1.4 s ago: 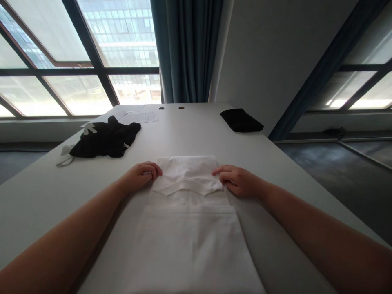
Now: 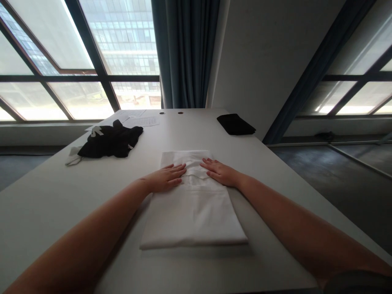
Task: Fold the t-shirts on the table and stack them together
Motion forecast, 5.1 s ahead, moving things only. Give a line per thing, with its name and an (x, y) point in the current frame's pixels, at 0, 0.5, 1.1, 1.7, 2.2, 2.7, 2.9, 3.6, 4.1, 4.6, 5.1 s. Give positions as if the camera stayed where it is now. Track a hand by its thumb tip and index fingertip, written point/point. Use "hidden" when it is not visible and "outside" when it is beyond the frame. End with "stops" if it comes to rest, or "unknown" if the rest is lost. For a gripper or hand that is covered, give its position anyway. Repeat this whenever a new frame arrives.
white t-shirt: (193, 198) (189, 191) (189, 177) (189, 170) (190, 172) (192, 200) (193, 202) (193, 203) (194, 206) (196, 210) (196, 205)
left hand: (181, 180)/(189, 172) (183, 247)/(202, 226) (160, 195)/(168, 188) (157, 183)/(162, 178) (156, 191)/(166, 189) (155, 187)/(152, 199) (165, 180)/(162, 186) (180, 196)/(186, 182) (175, 192)/(177, 177) (203, 183)/(198, 180) (198, 176)/(193, 177)
right hand: (206, 172)/(199, 164) (226, 247)/(200, 225) (222, 222)/(201, 199) (219, 190)/(212, 192) (222, 180)/(219, 186) (234, 178)/(229, 185) (220, 176)/(221, 184) (209, 192)/(202, 175) (210, 187)/(206, 174) (212, 179)/(209, 179) (217, 176)/(214, 167)

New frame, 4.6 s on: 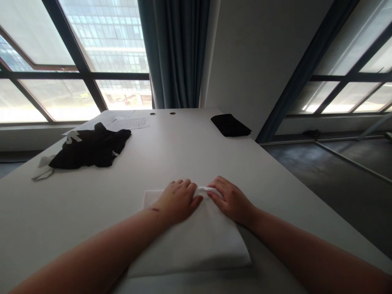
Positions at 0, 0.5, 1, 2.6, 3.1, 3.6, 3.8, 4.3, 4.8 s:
white t-shirt: (191, 231) (189, 223) (191, 219) (221, 175) (218, 93) (227, 115) (230, 122) stops
left hand: (199, 196)/(193, 192) (193, 189)/(188, 189) (189, 184)/(182, 190) (166, 171)/(164, 175) (166, 171)/(164, 174) (167, 170)/(163, 174) (167, 170)/(164, 174) (139, 155)/(138, 151) (101, 153)/(94, 151)
right hand: (209, 192)/(206, 192) (214, 190)/(211, 178) (210, 200)/(202, 191) (228, 155)/(218, 151) (236, 89)/(240, 80) unknown

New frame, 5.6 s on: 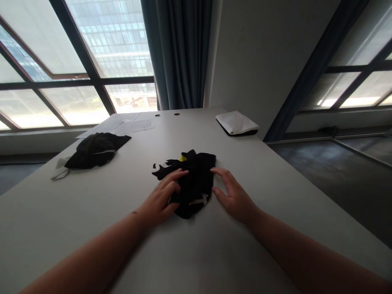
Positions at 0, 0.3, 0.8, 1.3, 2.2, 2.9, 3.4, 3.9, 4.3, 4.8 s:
black t-shirt with yellow and white print: (191, 180) (183, 176) (182, 178) (166, 185) (176, 191) (177, 198) (184, 206) (186, 188) (187, 184) (192, 199)
left hand: (174, 194)/(175, 194) (134, 180)/(135, 177) (159, 191)/(155, 185) (111, 167)/(104, 167) (143, 179)/(147, 178) unknown
right hand: (214, 190)/(209, 173) (206, 214)/(194, 196) (212, 202)/(204, 184) (208, 212)/(207, 212) (211, 212)/(206, 211) (214, 199)/(217, 204) (217, 195)/(217, 182) (230, 172)/(237, 173) (237, 186)/(234, 179) (211, 207)/(203, 184)

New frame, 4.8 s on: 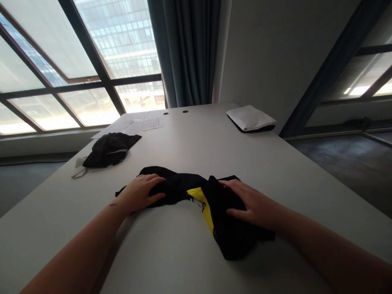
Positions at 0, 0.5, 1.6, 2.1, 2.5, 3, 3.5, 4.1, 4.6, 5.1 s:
black t-shirt with yellow and white print: (205, 200) (202, 201) (184, 193) (178, 186) (202, 207) (196, 220) (205, 224) (193, 219) (194, 221) (194, 217)
left hand: (164, 193)/(166, 182) (159, 184)/(161, 186) (140, 176)/(138, 177) (148, 184)/(144, 177) (188, 223)/(189, 222) (177, 174)/(183, 168) (181, 169)/(186, 168) (143, 156)/(146, 154) (153, 163)/(153, 159) (169, 163)/(170, 156)
right hand: (227, 209)/(217, 185) (232, 201)/(228, 200) (253, 240)/(245, 246) (233, 207)/(219, 194) (248, 183)/(237, 172) (222, 206)/(208, 193) (220, 172)/(210, 166) (227, 167)/(216, 160) stops

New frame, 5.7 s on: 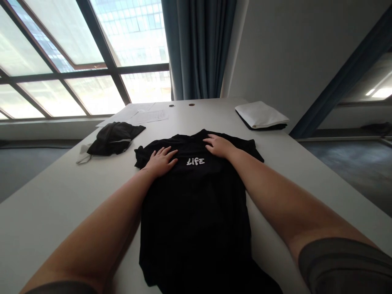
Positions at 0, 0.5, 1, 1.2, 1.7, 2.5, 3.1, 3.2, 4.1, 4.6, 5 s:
black t-shirt with yellow and white print: (196, 208) (196, 210) (194, 207) (195, 208) (195, 209) (196, 208) (195, 209) (194, 208) (200, 199) (199, 190) (199, 190)
left hand: (177, 159)/(177, 151) (162, 151)/(155, 146) unknown
right hand: (207, 147)/(203, 142) (209, 145)/(210, 139) (243, 152)/(241, 144) (244, 153)/(244, 150) (227, 148)/(229, 143) (226, 149)/(228, 142) (225, 149)/(227, 142) (221, 150)/(221, 142) (215, 143)/(216, 136) (214, 137)/(215, 131) (218, 137)/(216, 134)

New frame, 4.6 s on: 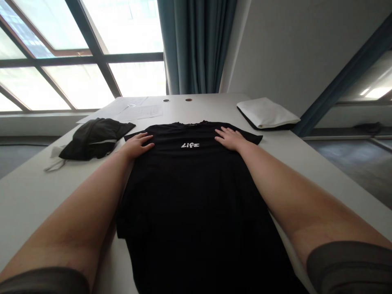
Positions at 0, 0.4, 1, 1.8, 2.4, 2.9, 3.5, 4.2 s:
black t-shirt with yellow and white print: (197, 198) (197, 200) (195, 206) (194, 211) (197, 221) (193, 229) (193, 215) (192, 212)
left hand: (152, 144)/(152, 137) (140, 143)/(141, 138) (130, 236)/(145, 213) outside outside/(115, 275) (92, 270)/(107, 253) (135, 160)/(137, 153) (133, 159)/(133, 154)
right hand: (215, 137)/(216, 130) (221, 139)/(217, 134) (239, 273)/(232, 258) outside outside (250, 205)/(241, 195) (253, 154)/(253, 154) (252, 157)/(248, 154)

